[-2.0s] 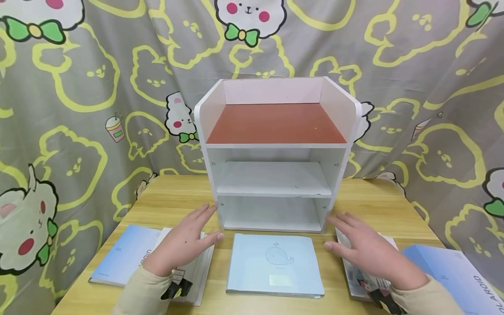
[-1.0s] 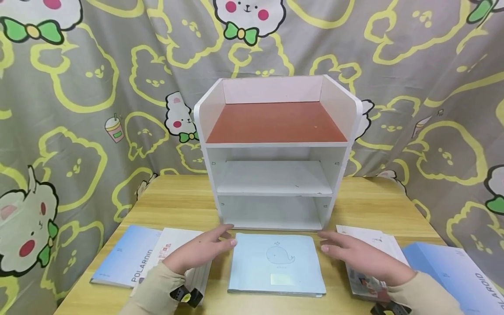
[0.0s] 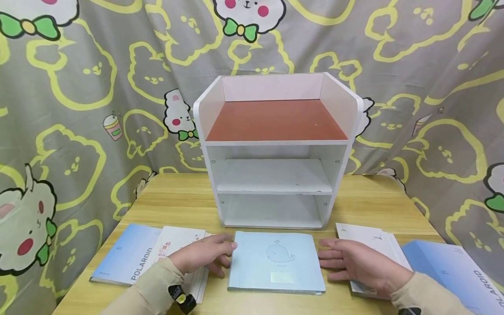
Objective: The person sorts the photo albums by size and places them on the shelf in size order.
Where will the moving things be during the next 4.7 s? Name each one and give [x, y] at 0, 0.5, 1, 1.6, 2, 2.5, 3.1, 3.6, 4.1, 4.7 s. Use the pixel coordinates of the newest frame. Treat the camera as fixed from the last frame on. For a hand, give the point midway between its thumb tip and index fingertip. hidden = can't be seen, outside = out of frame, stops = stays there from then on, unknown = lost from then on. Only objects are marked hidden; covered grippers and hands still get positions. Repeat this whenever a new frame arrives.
stack of light blue whale albums: [276, 261] [275, 259] [276, 260] [278, 260] [278, 260] [277, 260] [276, 261] [278, 257] [277, 248] [279, 235]
left hand: [234, 244] [235, 248] [236, 248] [238, 248] [240, 246] [244, 248] [245, 252] [245, 252] [239, 242] [235, 234]
right hand: [326, 245] [323, 245] [321, 248] [317, 251] [313, 253] [314, 257] [312, 261] [316, 254] [314, 243] [319, 229]

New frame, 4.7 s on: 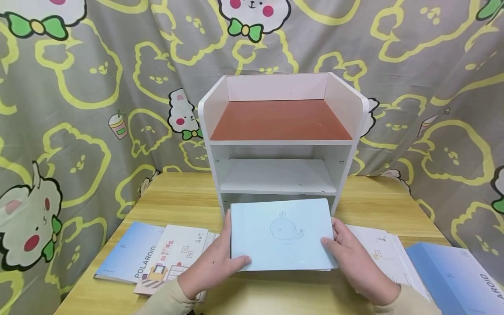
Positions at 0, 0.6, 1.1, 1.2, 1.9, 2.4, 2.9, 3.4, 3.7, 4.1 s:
stack of light blue whale albums: [283, 234] [283, 219] [285, 198] [284, 191] [282, 164] [278, 152] [281, 139] [281, 136] stops
left hand: [239, 234] [237, 216] [234, 200] [237, 197] [243, 185] [237, 171] [240, 162] [243, 154] [244, 151] [245, 148]
right hand: [323, 229] [327, 212] [336, 186] [332, 183] [323, 158] [312, 168] [315, 154] [319, 148] [320, 144] [321, 141]

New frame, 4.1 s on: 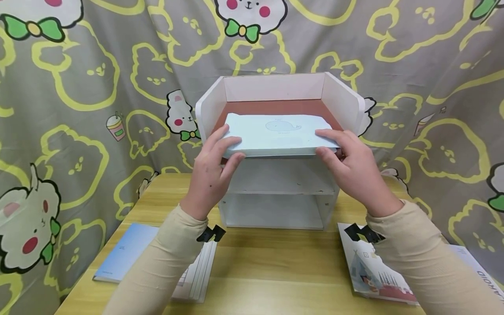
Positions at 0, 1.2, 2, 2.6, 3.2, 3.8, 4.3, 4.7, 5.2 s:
stack of light blue whale albums: [278, 134] [275, 133] [276, 134] [276, 134] [276, 131] [276, 128] [277, 125] stops
left hand: [242, 148] [240, 167] [255, 178] [256, 180] [257, 178] [259, 176] [259, 172] [260, 168] [261, 166]
right hand: [318, 141] [322, 166] [296, 176] [296, 176] [294, 175] [294, 173] [292, 170] [293, 167] [294, 164]

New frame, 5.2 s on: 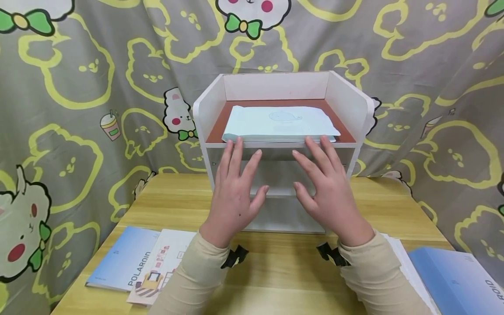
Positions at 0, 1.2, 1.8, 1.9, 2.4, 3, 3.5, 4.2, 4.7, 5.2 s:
stack of white albums with room illustration: [165, 264] [165, 264] [165, 264] [165, 264] [165, 264] [165, 264] [165, 264] [165, 264] [165, 264] [181, 275]
left hand: [263, 170] [261, 167] [256, 184] [254, 188] [237, 211] [212, 228] [199, 237] [172, 244] [163, 247] [160, 255]
right hand: [298, 168] [297, 168] [288, 192] [286, 196] [272, 217] [255, 232] [245, 241] [225, 253] [217, 255] [213, 263]

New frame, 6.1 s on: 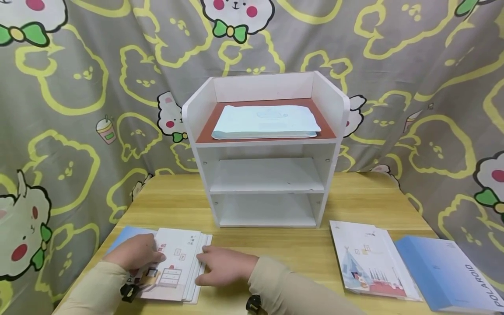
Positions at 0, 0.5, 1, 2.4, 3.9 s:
stack of white albums with room illustration: [174, 265] [175, 264] [178, 263] [191, 269] [219, 270]
left hand: [155, 264] [156, 263] [160, 266] [183, 263] [212, 255]
right hand: [194, 271] [193, 277] [200, 275] [221, 275] [250, 274]

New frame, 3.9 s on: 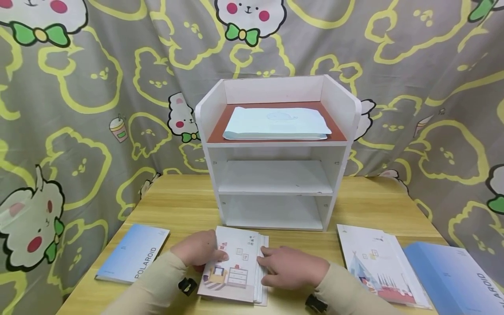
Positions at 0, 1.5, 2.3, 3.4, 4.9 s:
stack of white albums with room illustration: [234, 265] [276, 269] [276, 269] [274, 259] [263, 231]
left hand: [220, 255] [264, 257] [264, 271] [258, 262] [249, 241]
right hand: [258, 274] [300, 271] [316, 250] [302, 258] [287, 239]

